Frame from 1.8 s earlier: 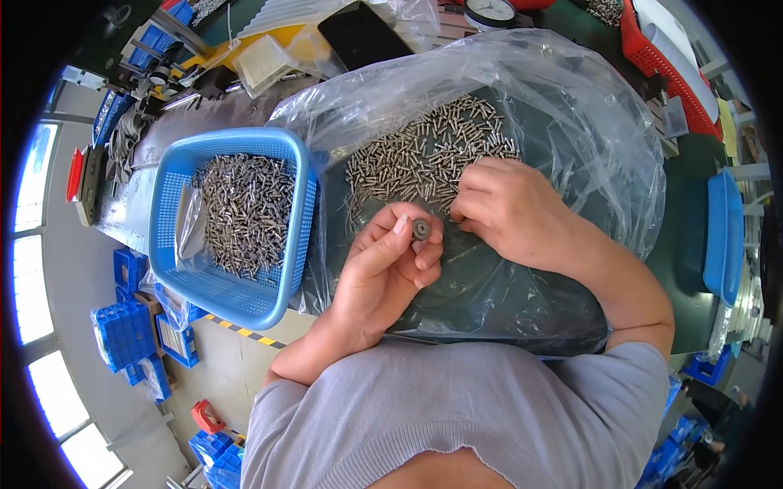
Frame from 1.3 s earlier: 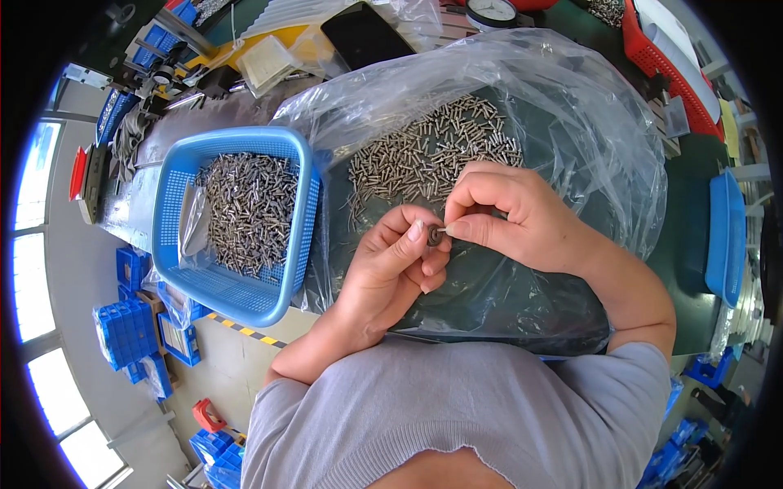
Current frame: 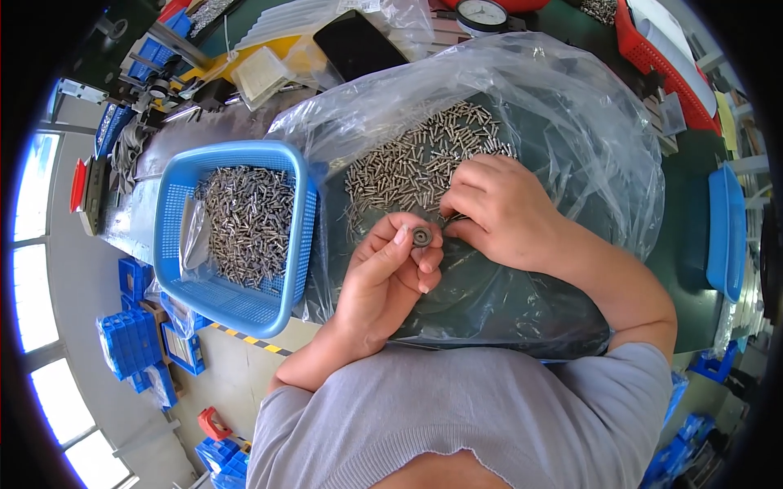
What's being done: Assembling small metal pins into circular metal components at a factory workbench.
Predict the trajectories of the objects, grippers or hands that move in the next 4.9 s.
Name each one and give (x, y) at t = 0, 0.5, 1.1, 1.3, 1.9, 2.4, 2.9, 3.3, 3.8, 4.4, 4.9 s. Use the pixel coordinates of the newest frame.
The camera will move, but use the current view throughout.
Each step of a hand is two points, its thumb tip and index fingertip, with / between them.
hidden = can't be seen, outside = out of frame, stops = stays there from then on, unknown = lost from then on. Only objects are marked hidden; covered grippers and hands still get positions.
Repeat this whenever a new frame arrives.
small round metal ring: (422, 237) (425, 241) (428, 249) (428, 247) (426, 240) (410, 236) (411, 246) (422, 242) (427, 239) (428, 241) (432, 249)
small metal pin: (450, 218) (441, 223) (435, 234) (432, 238) (425, 251) hidden hidden hidden hidden hidden hidden
small metal pin: hidden hidden hidden hidden hidden hidden hidden (429, 231) (436, 235) (432, 239) (429, 260)
left hand: (402, 229)/(419, 230) (406, 229)/(422, 233) (413, 235)/(429, 236) (413, 235)/(429, 236) (405, 228)/(430, 229) (388, 232)/(409, 222) (390, 245)/(409, 231) (402, 241)/(419, 227) (411, 235)/(430, 224) (411, 235)/(430, 226) (417, 239)/(440, 238)
right hand: (460, 224)/(460, 211) (456, 229)/(460, 218) (439, 253)/(443, 237) (438, 256)/(442, 239) (441, 253)/(447, 234) (456, 222)/(459, 210) (446, 232)/(451, 221) (442, 232)/(447, 227) (445, 226)/(445, 228) (440, 234)/(445, 233) (441, 260)/(442, 235)

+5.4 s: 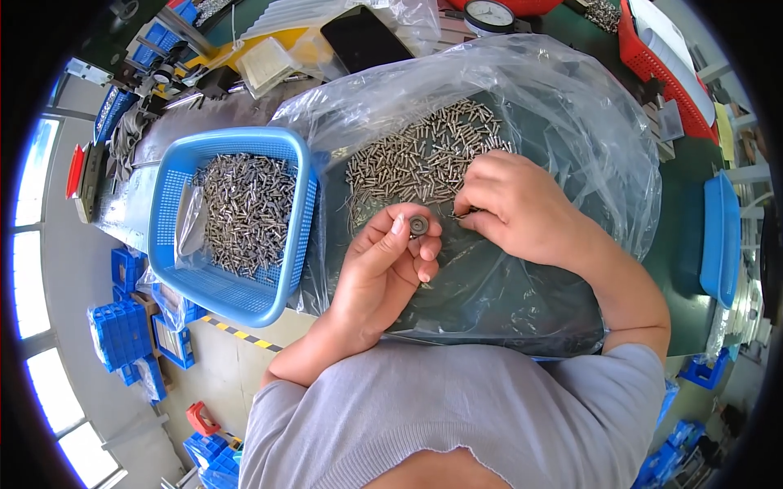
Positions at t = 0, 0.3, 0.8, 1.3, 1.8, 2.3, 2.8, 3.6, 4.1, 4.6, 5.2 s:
small round metal ring: (418, 225) (421, 228) (421, 231) (431, 242) (427, 236) (423, 230) (424, 233) (431, 240) (428, 237) (413, 230) (423, 232)
left hand: (398, 218)/(425, 212) (401, 219)/(425, 213) (402, 219)/(424, 218) (413, 224)/(429, 231) (418, 240)/(434, 245) (403, 225)/(424, 224) (404, 226)/(424, 223) (412, 226)/(430, 225) (410, 223)/(434, 227) (391, 222)/(416, 215) (402, 224)/(424, 218)
right hand: (475, 220)/(473, 208) (473, 221)/(473, 212) (465, 222)/(472, 217) (451, 242)/(457, 232) (441, 255)/(446, 235) (462, 201)/(469, 191) (454, 219)/(459, 205) (438, 233)/(445, 228) (441, 238)/(442, 217) (452, 215)/(454, 200) (440, 213)/(447, 211)

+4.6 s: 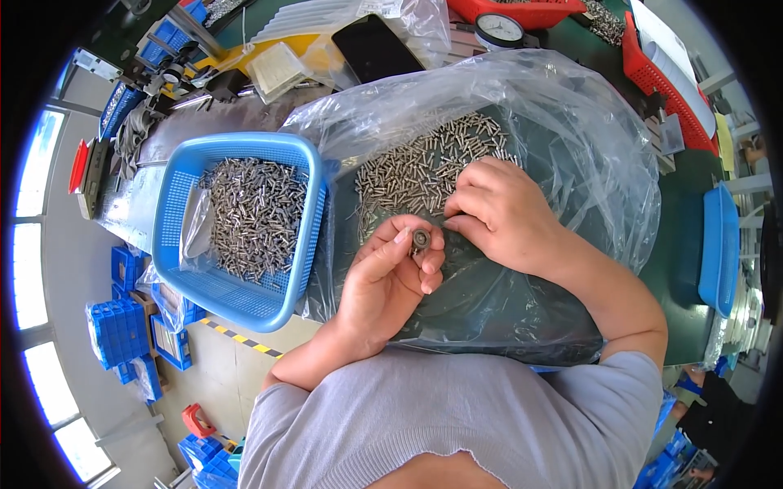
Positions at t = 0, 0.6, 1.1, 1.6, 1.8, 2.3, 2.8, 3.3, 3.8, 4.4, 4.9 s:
small round metal ring: (421, 240) (430, 241) (434, 250) (427, 244) (424, 242) (416, 236) (422, 238) (431, 244) (430, 254) (427, 236) (427, 238)
small metal pin: hidden (443, 231) (433, 245) hidden hidden hidden hidden hidden hidden hidden hidden
left hand: (400, 231)/(424, 225) (411, 233)/(432, 228) (417, 234)/(438, 234) (418, 242)/(439, 239) (414, 241)/(435, 249) (397, 230)/(424, 224) (400, 232)/(424, 226) (409, 234)/(433, 226) (413, 242)/(438, 241) (409, 230)/(431, 232) (408, 232)/(430, 234)
right hand: (458, 225)/(461, 211) (448, 223)/(455, 221) (441, 241)/(445, 241) (434, 253)/(438, 238) (435, 257)/(442, 239) (456, 209)/(457, 199) (449, 229)/(454, 218) (443, 233)/(442, 231) (438, 259)/(439, 240) (482, 230)/(482, 217) (463, 232)/(464, 216)

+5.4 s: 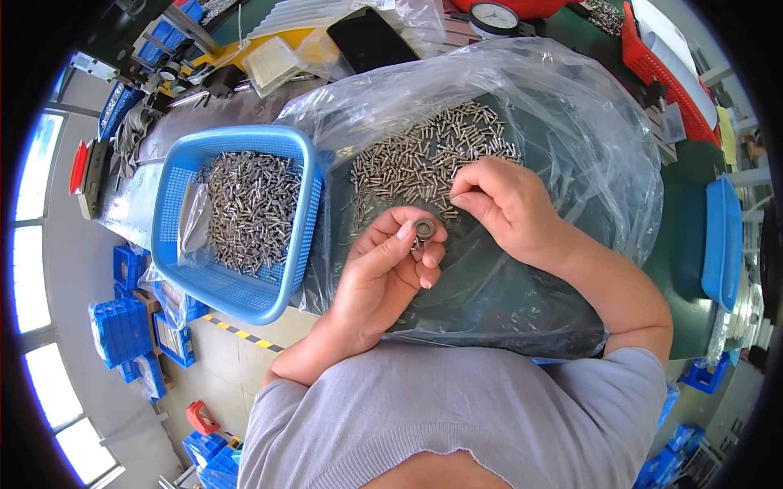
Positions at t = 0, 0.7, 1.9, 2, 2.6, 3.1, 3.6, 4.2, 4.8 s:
small round metal ring: (423, 229) (433, 237) (417, 226) (417, 226) (420, 228) (431, 236) (425, 234) (433, 230) (433, 241)
small metal pin: hidden hidden hidden hidden hidden (438, 232) (424, 241) (446, 225) (439, 241)
right hand: (455, 206)/(467, 197) (449, 237)/(446, 229) (457, 203)/(458, 191) (454, 206)/(456, 194) (453, 218)/(458, 210) (448, 225)/(443, 225) (437, 244)/(442, 224) (451, 216)/(457, 217) (440, 230)/(452, 230)

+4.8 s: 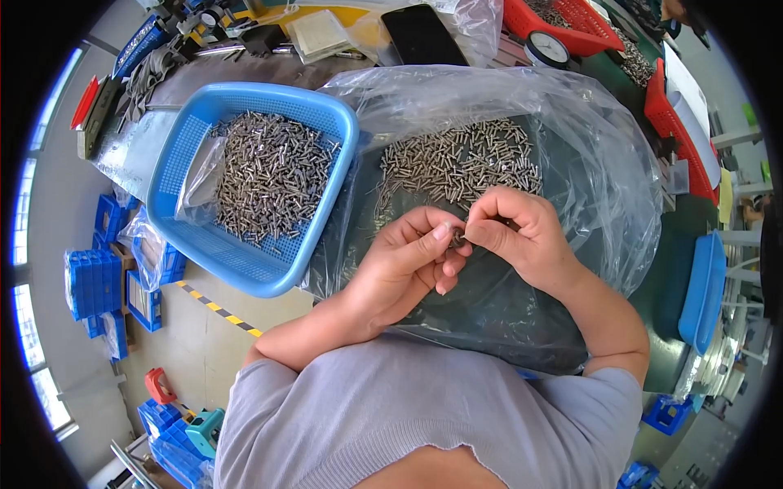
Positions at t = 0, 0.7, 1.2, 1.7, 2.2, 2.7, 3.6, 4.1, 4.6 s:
small round metal ring: (456, 237) (462, 232) (450, 225) (440, 224) (430, 214) (431, 227) (437, 231) (444, 234) (451, 233)
black smartphone: (423, 37) (423, 37) (423, 37) (423, 37) (423, 37) (411, 24) (412, 29) (412, 34) (426, 46)
left hand: (443, 222)/(459, 225) (448, 219)/(466, 233) (442, 208)/(462, 214) (433, 208)/(454, 215) (415, 198)/(439, 203) (419, 208)/(443, 214) (424, 216)/(444, 219) (434, 220)/(453, 224) (440, 217)/(458, 225)
right hand: (468, 227)/(475, 229) (460, 245)/(473, 224) (499, 182)/(495, 171) (710, 117)/(696, 108) (493, 71)/(502, 53) (390, 74)/(406, 25) (391, 64)/(428, 18) (406, 64)/(436, 14) (448, 49)/(452, 26)

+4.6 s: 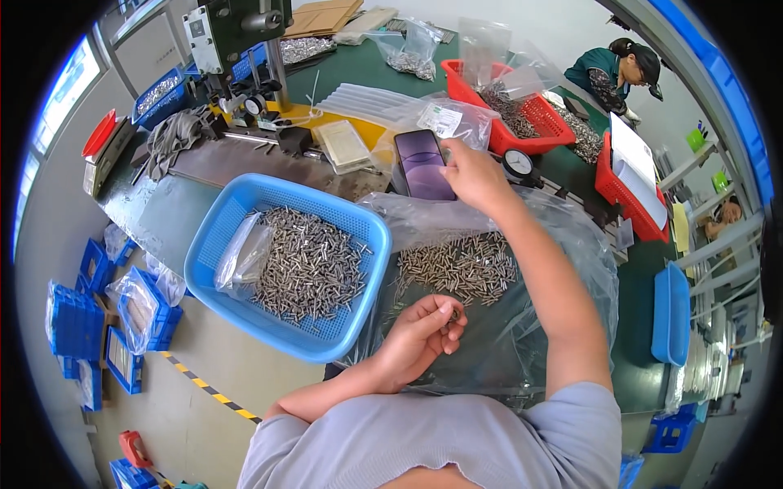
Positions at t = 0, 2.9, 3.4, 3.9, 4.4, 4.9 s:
right hand: (442, 168)/(445, 147) (440, 169)/(420, 162) (442, 170)/(423, 164) (463, 175)/(446, 168) (499, 231)/(488, 222) (500, 272)/(493, 264)

